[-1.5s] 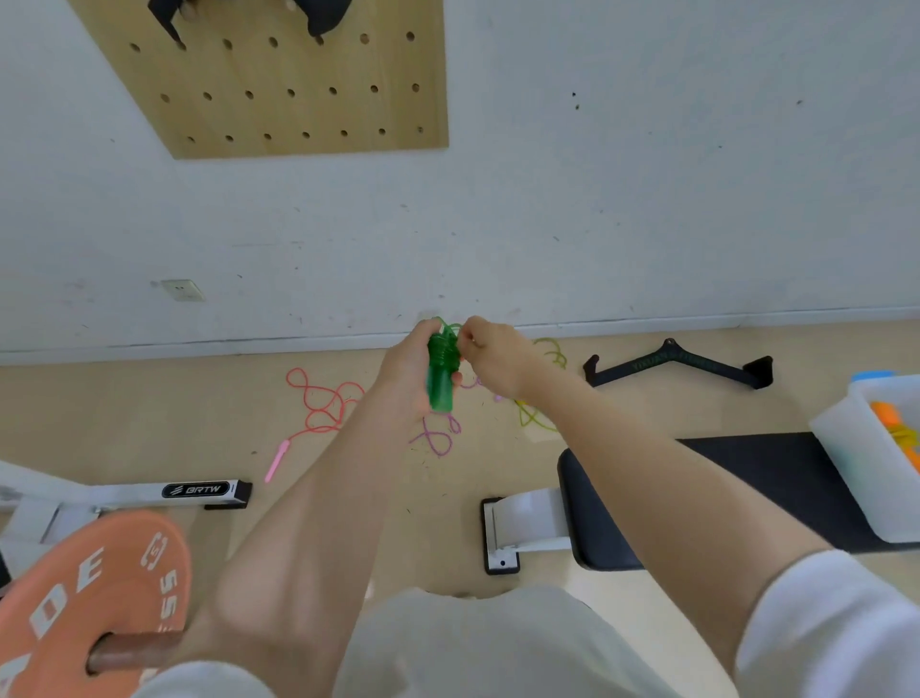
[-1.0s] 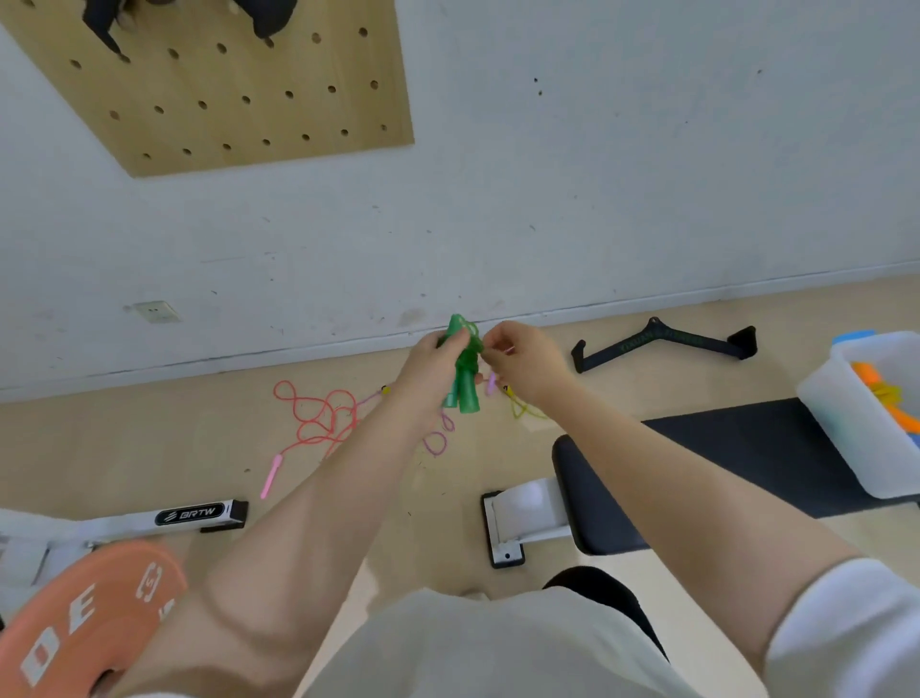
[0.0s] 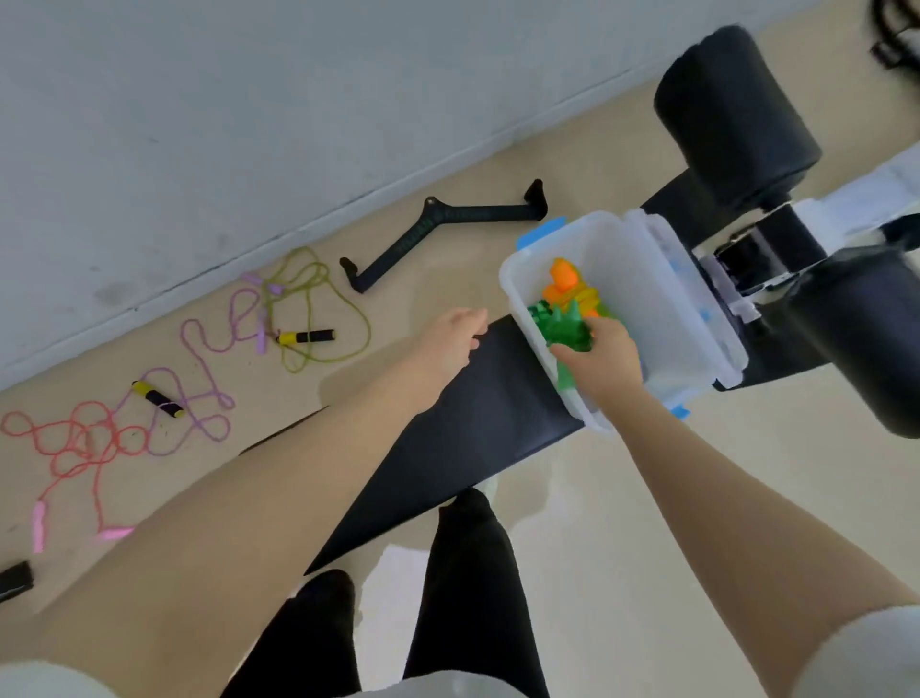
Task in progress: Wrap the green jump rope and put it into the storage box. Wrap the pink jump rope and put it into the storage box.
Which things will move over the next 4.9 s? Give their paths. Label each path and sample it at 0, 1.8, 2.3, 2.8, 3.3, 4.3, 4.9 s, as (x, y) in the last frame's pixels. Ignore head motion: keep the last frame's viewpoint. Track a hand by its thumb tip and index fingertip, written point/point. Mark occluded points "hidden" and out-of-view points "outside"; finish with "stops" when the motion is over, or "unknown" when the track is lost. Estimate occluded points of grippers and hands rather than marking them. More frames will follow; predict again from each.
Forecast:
pink jump rope: (79, 449) (79, 449) (79, 449) (79, 449) (81, 463) (44, 465) outside
left hand: (483, 310)/(491, 316) outside outside (15, 560)/(23, 538) (52, 518)/(49, 513) (65, 509)/(66, 510) outside
right hand: (553, 343)/(570, 329) outside outside (55, 513)/(73, 511) (105, 485)/(119, 486) (52, 470)/(56, 470) outside

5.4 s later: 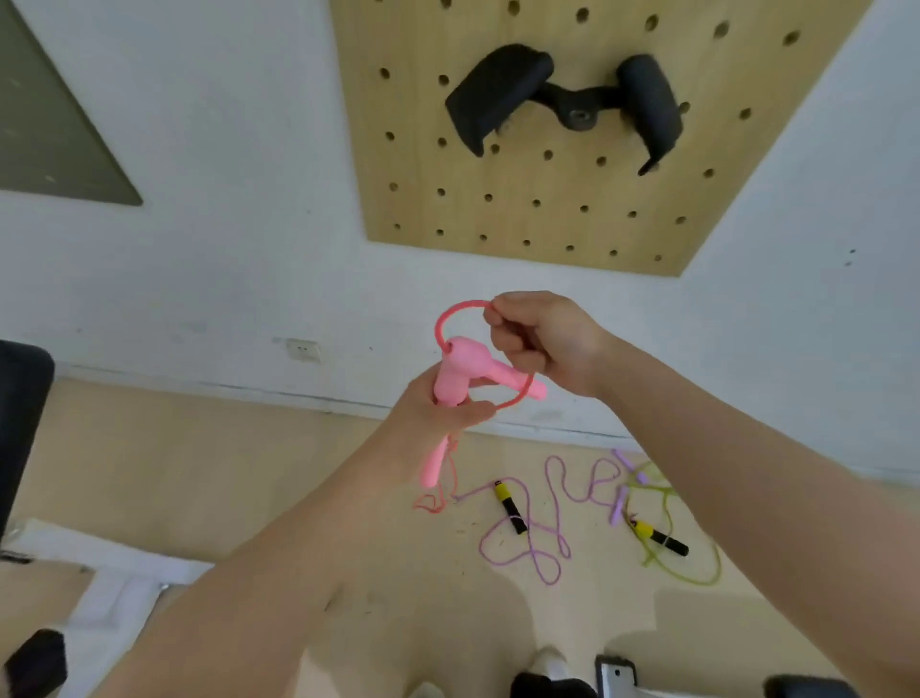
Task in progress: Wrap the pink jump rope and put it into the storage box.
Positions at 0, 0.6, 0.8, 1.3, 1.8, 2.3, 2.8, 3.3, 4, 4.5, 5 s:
pink jump rope: (460, 377) (483, 387) (560, 409) (725, 507) (828, 613) (785, 570) (818, 553) (892, 639) (807, 546) outside (806, 553)
left hand: (490, 411)/(493, 382) (510, 354)/(502, 337) (621, 389)/(593, 363) (803, 505)/(821, 483) outside (844, 543)/(849, 535) outside/(848, 557) (795, 660)/(839, 628) (733, 589)/(734, 570) outside (752, 607)/(758, 601)
right hand: (494, 307)/(499, 325) (590, 335)/(607, 364) (694, 361)/(728, 391) (830, 456)/(850, 473) (883, 548)/(817, 524) (893, 642)/(869, 619) (873, 665)/(873, 639) outside (916, 672)/outside (880, 650)/(919, 657) (882, 683)/outside

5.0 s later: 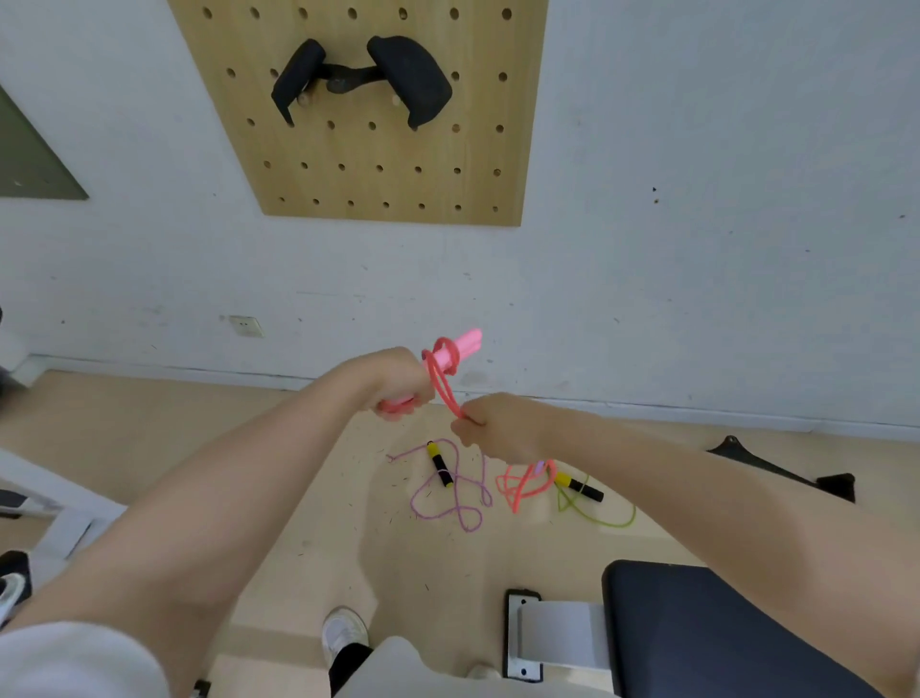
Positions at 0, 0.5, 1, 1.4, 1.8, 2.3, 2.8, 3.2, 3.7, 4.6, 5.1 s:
pink jump rope: (444, 357) (489, 448) (445, 374) (487, 423) (483, 446) (450, 362) (500, 479) (473, 391) (492, 373) (464, 366) (476, 346)
left hand: (411, 400)/(421, 398) (434, 443)/(436, 445) (413, 404)/(420, 410) (442, 450)/(490, 420) (440, 457)/(438, 443) (439, 411)/(452, 400) (445, 484)/(446, 478) (463, 401)/(449, 410) (458, 425)/(478, 421) (455, 382)/(440, 376) (475, 388)/(485, 372)
right hand: (453, 419)/(472, 444) (490, 412)/(520, 413) (458, 427)/(462, 455) (525, 453)/(551, 453) (495, 376)/(504, 368) (477, 420)/(494, 447) (493, 399)/(514, 412) (479, 392)/(495, 413) (479, 435)/(516, 462) (478, 402)/(477, 399) (486, 385)/(487, 420)

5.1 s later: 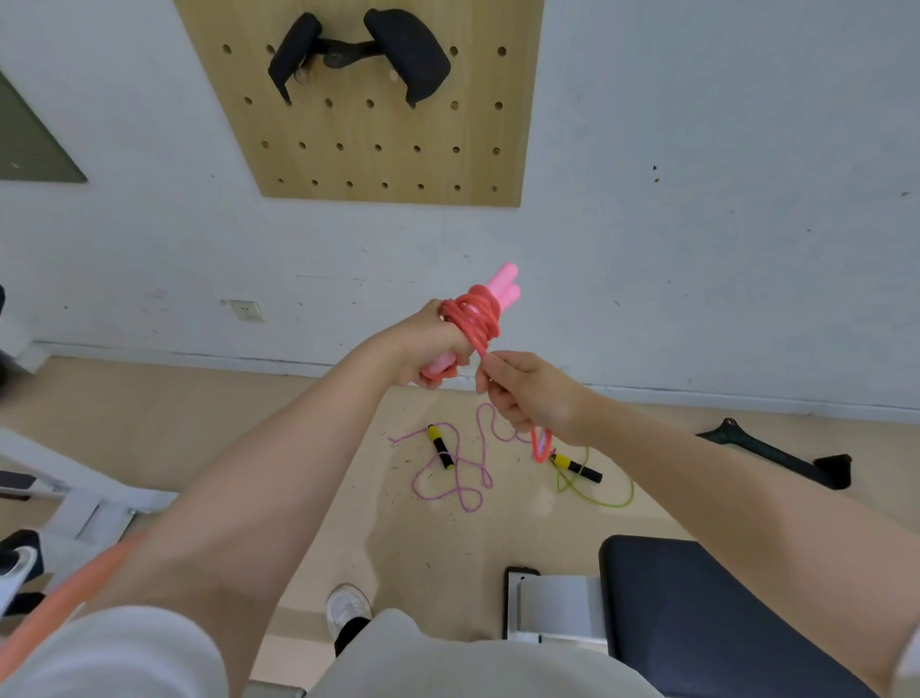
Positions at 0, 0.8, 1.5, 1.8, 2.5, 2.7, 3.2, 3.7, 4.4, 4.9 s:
pink jump rope: (473, 317) (485, 316) (503, 387) (467, 388) (440, 396) (438, 396) (462, 412) (469, 399) (465, 378) (454, 412)
left hand: (472, 358)/(482, 343) (491, 352)/(478, 325) (524, 414)/(537, 369) (497, 386)/(483, 374) (462, 378)/(461, 369) (459, 379)/(464, 370) (487, 407)/(477, 396) (489, 392)/(465, 392) (471, 380)/(444, 366) (476, 419)/(479, 385)
right hand: (483, 354)/(484, 388) (490, 321)/(536, 350) (490, 392)/(524, 427) (525, 385)/(517, 391) (508, 337)/(487, 340) (499, 345)/(490, 346) (496, 375)/(489, 380) (499, 354)/(483, 344) (499, 364)/(488, 344) (490, 384)/(481, 376)

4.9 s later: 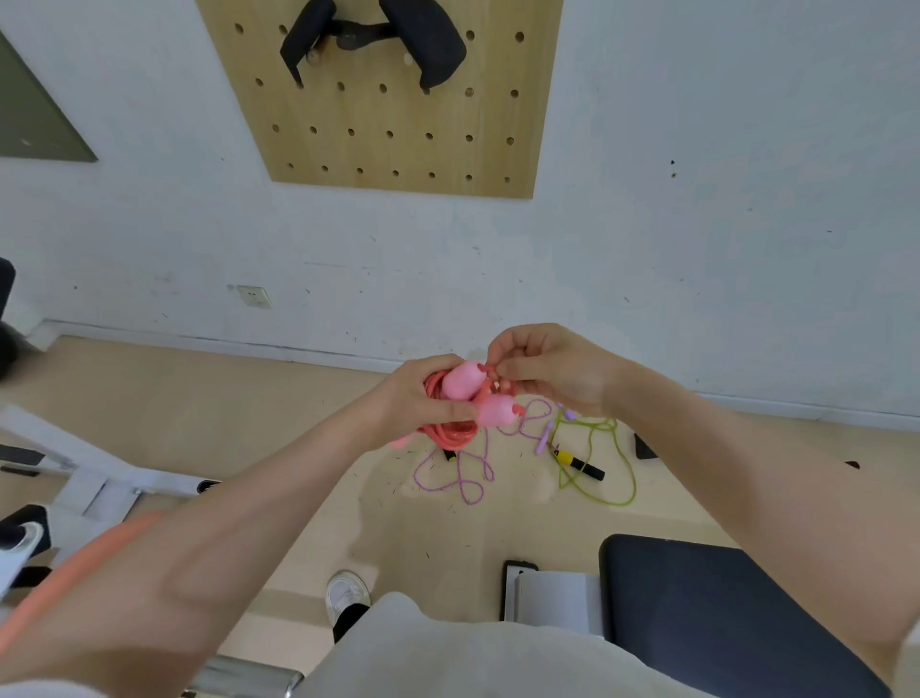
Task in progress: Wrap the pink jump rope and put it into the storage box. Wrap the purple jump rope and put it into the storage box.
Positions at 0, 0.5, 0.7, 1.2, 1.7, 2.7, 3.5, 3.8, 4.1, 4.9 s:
pink jump rope: (460, 406) (439, 407) (437, 380) (383, 331) (454, 267) outside outside outside outside hidden
left hand: (482, 414)/(486, 380) (462, 382)/(463, 392) (452, 337)/(448, 366) (387, 310)/(399, 317) (452, 232)/(474, 266) outside/(826, 440) outside outside outside outside
right hand: (497, 379)/(489, 370) (465, 377)/(471, 370) (457, 345)/(464, 338) (385, 378)/(393, 364) (453, 300)/(452, 309) outside/(883, 483) outside outside outside outside/(740, 691)

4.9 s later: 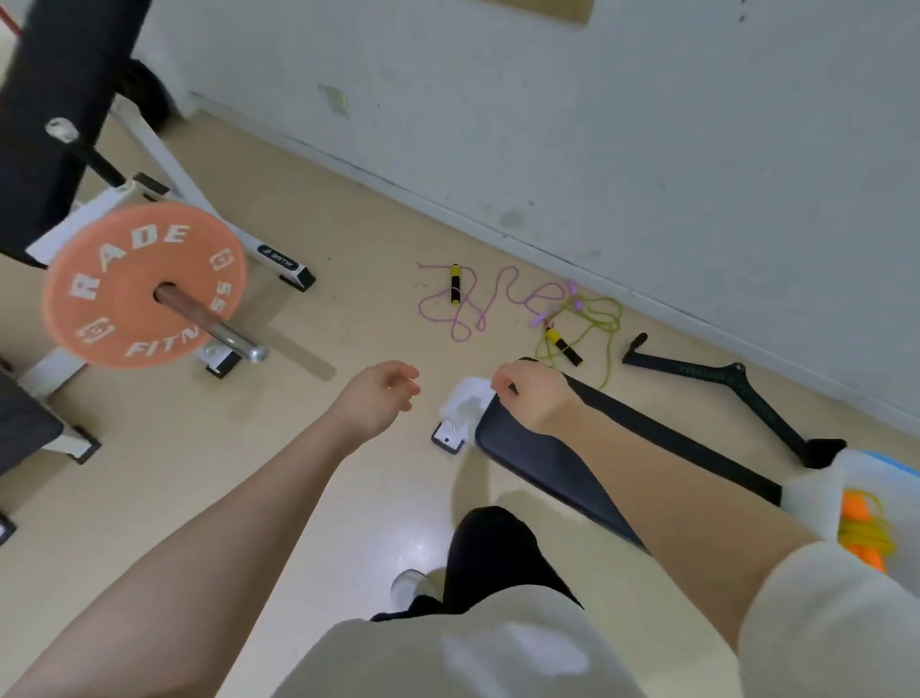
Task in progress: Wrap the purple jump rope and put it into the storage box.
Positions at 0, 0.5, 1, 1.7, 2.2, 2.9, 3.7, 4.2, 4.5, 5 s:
purple jump rope with yellow-black handles: (477, 299) (477, 299) (477, 299) (477, 299) (495, 302) (503, 311) (503, 307) (508, 308) (509, 307) (503, 245)
lime jump rope with lilac handles: (582, 324) (582, 324) (582, 324) (582, 324) (582, 324) (562, 325) (562, 321) (565, 322) (573, 326) (573, 326)
left hand: (409, 382)/(419, 376) (337, 231)/(351, 229) (396, 190)/(402, 193) (458, 288)/(449, 285) (484, 307)/(485, 299) (495, 310)/(490, 309) (493, 309)/(490, 305) (498, 307)/(495, 304) (504, 303)/(499, 303) (484, 243)/(483, 239)
right hand: (505, 384)/(494, 385) (440, 261)/(437, 267) (466, 214)/(465, 219) (526, 325)/(539, 320) (542, 336)/(545, 331) (547, 342)/(559, 340) (519, 338)/(522, 338) (545, 333)/(547, 334) (544, 336)/(555, 340) (505, 259)/(515, 254)

